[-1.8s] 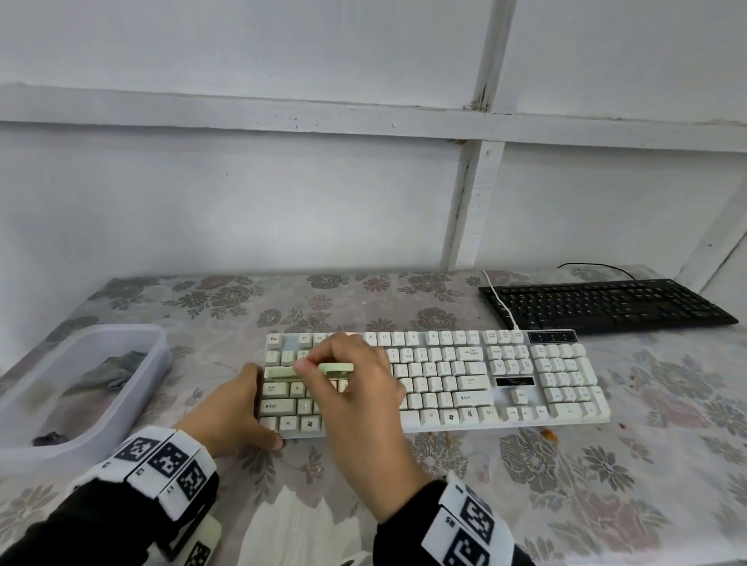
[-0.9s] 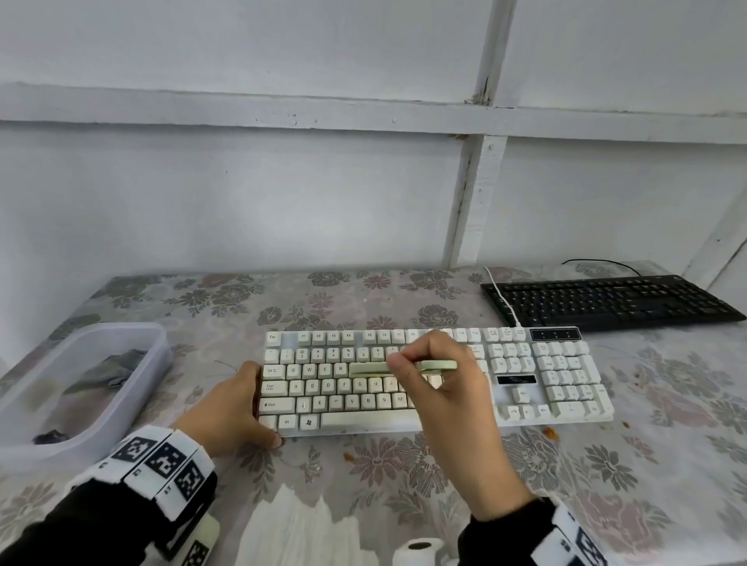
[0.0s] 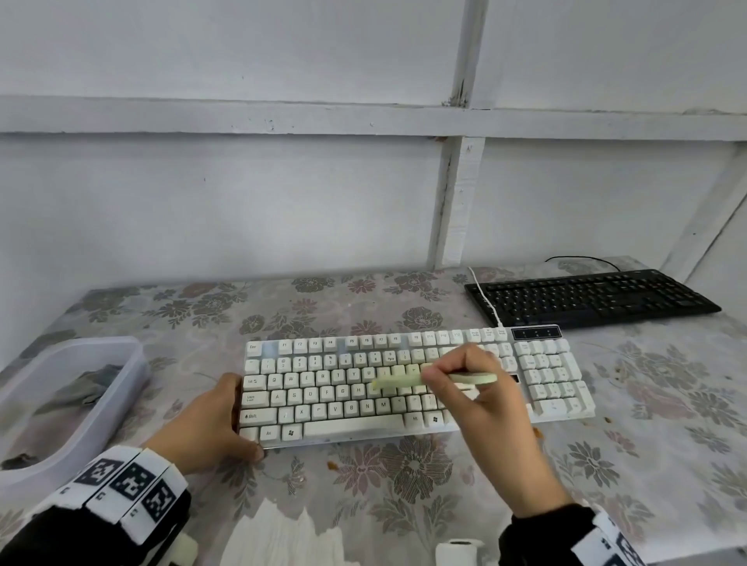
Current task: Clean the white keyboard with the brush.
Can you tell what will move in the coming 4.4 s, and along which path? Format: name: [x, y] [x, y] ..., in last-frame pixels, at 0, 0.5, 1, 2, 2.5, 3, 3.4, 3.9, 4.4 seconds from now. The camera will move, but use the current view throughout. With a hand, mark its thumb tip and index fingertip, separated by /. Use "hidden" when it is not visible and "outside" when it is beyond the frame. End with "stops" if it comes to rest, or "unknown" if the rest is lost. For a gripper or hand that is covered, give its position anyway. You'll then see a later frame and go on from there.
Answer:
green hand brush with yellow bristles: [420, 379] [471, 375] [540, 366] [573, 364] [618, 363] [271, 404] [312, 399] [361, 393] [395, 390]
right hand: [425, 375]/[431, 383] [477, 365]/[483, 378] [546, 354]/[552, 359] [590, 358]/[589, 358] [625, 342]/[631, 352] [257, 394]/[269, 388] [304, 396]/[309, 389] [350, 386]/[365, 381] [391, 382]/[401, 386]

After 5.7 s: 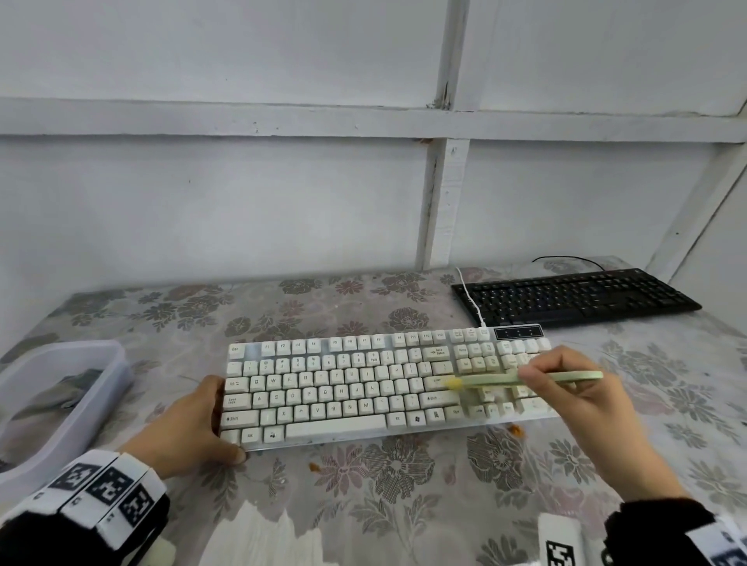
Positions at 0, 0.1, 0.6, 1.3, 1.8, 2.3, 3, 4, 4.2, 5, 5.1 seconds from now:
green hand brush with yellow bristles: [508, 379] [527, 376] [557, 374] [273, 428] [310, 417] [353, 419] [455, 392] [560, 386] [555, 393] [238, 476] [251, 458]
right hand: [520, 373]/[526, 385] [539, 365]/[546, 377] [565, 368]/[569, 376] [262, 426]/[270, 408] [297, 417]/[308, 405] [350, 421]/[356, 419] [447, 389]/[461, 395] [563, 378]/[571, 386] [567, 384]/[572, 392] [206, 504]/[218, 486] [230, 498]/[238, 467]

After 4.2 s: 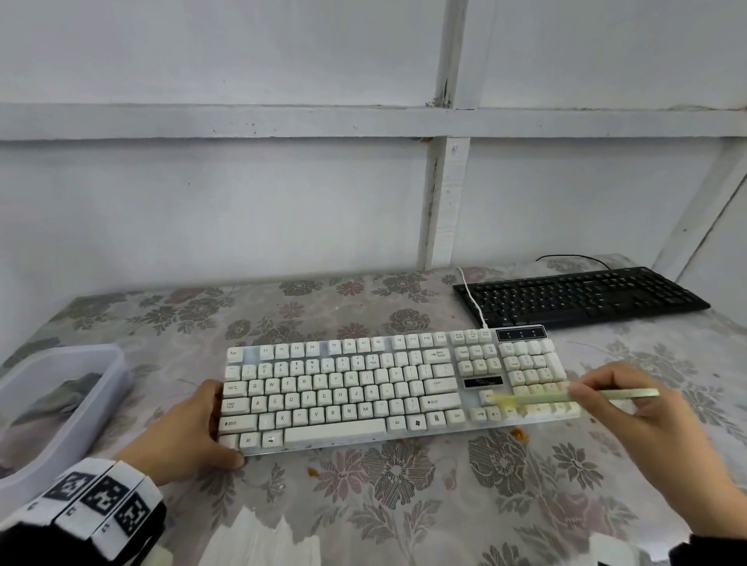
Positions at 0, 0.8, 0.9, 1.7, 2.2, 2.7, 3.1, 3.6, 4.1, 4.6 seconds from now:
green hand brush with yellow bristles: [558, 397] [232, 484] [246, 465] [366, 439] [345, 442] [375, 449] [437, 442] [477, 435] [494, 435] [518, 433]
left hand: [243, 468]/[237, 393] [255, 457]/[241, 391] [254, 459]/[241, 391] [244, 466]/[240, 394] stops
right hand: [569, 388]/[575, 396] [199, 514]/[212, 494] [225, 506]/[233, 475] [347, 467]/[352, 443] [333, 469]/[341, 441] [370, 467]/[372, 446] [437, 457]/[436, 437] [493, 455]/[476, 444] [503, 450]/[491, 448] [533, 450]/[520, 446]

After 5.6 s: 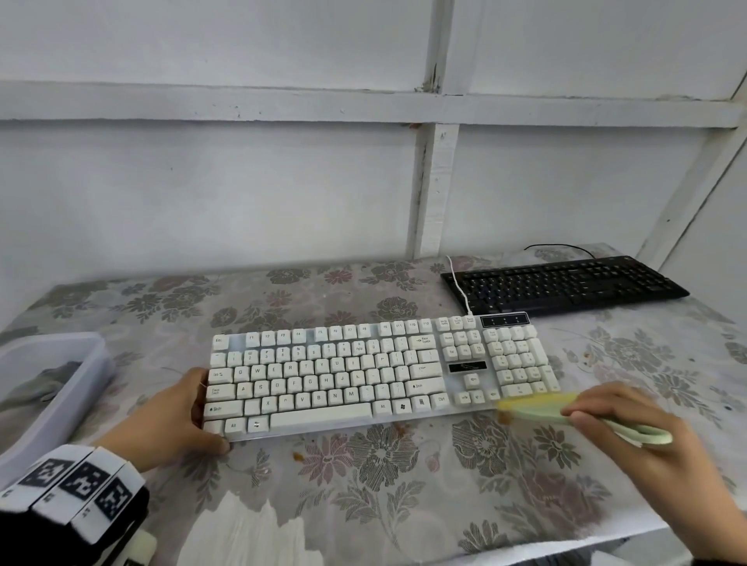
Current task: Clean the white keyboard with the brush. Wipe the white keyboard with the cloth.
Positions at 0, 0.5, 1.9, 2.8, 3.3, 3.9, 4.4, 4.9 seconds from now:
green hand brush with yellow bristles: [558, 410] [594, 416] [563, 432] [640, 375] [336, 309] outside outside [17, 385]
grey cloth: [34, 399] [34, 399] [34, 399] [34, 399] [34, 399] [34, 399] [34, 399] [15, 431]
white keyboard: [383, 375] [383, 379] [378, 404] [386, 399] stops
left hand: [231, 458]/[227, 381] [230, 462]/[238, 381] [200, 485]/[220, 430] [192, 444]/[197, 444] [30, 451]/[34, 415] outside outside outside
right hand: [573, 427]/[564, 419] [604, 424]/[600, 415] [611, 471]/[566, 433] [698, 382]/[666, 348] [331, 295]/[325, 283] outside outside [34, 408]/[67, 367]

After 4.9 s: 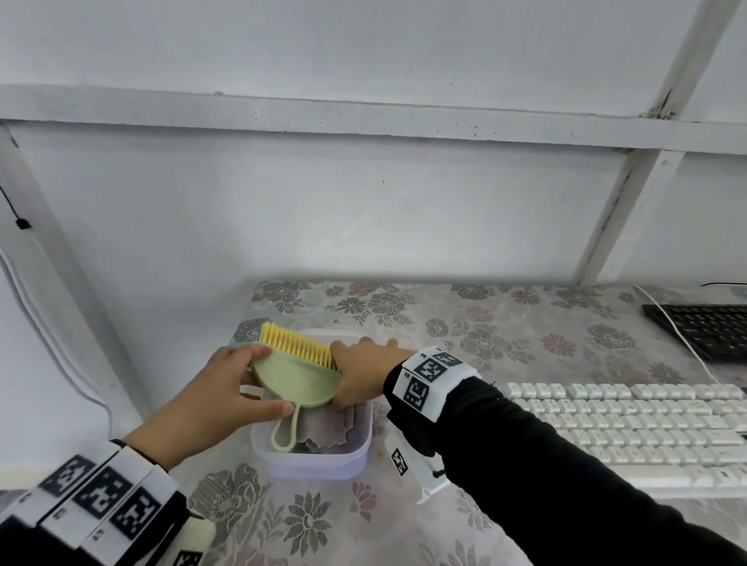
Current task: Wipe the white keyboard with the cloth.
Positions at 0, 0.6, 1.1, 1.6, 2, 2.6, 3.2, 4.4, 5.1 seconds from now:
grey cloth: [327, 420] [344, 379] [425, 330] [574, 418] [566, 432] [561, 404] [556, 417] hidden [538, 424]
left hand: [294, 423]/[275, 348] [288, 423]/[265, 341] [303, 431]/[283, 349] [439, 396]/[429, 334] [543, 461]/[509, 391] [556, 499]/[493, 384] [553, 496]/[492, 382] [551, 495]/[496, 394] [568, 508]/[470, 385]
right hand: [334, 400]/[342, 363] [357, 338]/[348, 322] [437, 304]/[431, 286] [573, 375]/[537, 376] [522, 408]/[514, 382] [531, 370]/[512, 378] [509, 376]/[514, 386] outside [509, 388]/[491, 386]

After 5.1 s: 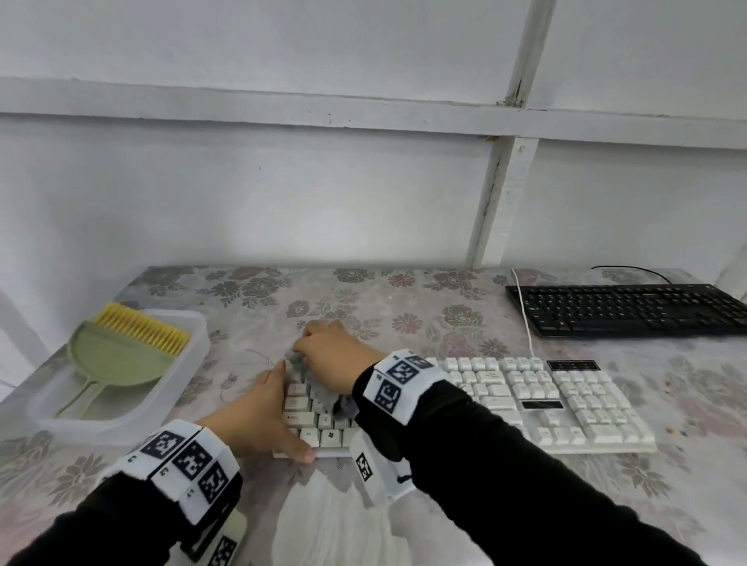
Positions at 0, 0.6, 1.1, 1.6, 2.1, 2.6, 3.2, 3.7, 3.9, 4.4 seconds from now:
grey cloth: [321, 391] [353, 372] [431, 382] [335, 396] [428, 382] [328, 391] [385, 364] [473, 380] [488, 389] [523, 409]
left hand: [320, 463]/[291, 359] [313, 466]/[302, 361] [312, 465]/[304, 362] [310, 459]/[304, 368] [312, 460]/[305, 365] [311, 460]/[305, 370] stops
right hand: [310, 360]/[304, 359] [368, 364]/[353, 373] [443, 363]/[432, 372] [334, 361]/[327, 373] [435, 366]/[427, 375] [321, 362]/[319, 376] [398, 363]/[397, 378] [481, 355]/[471, 363] [454, 374]/[446, 371] [523, 362]/[496, 352]

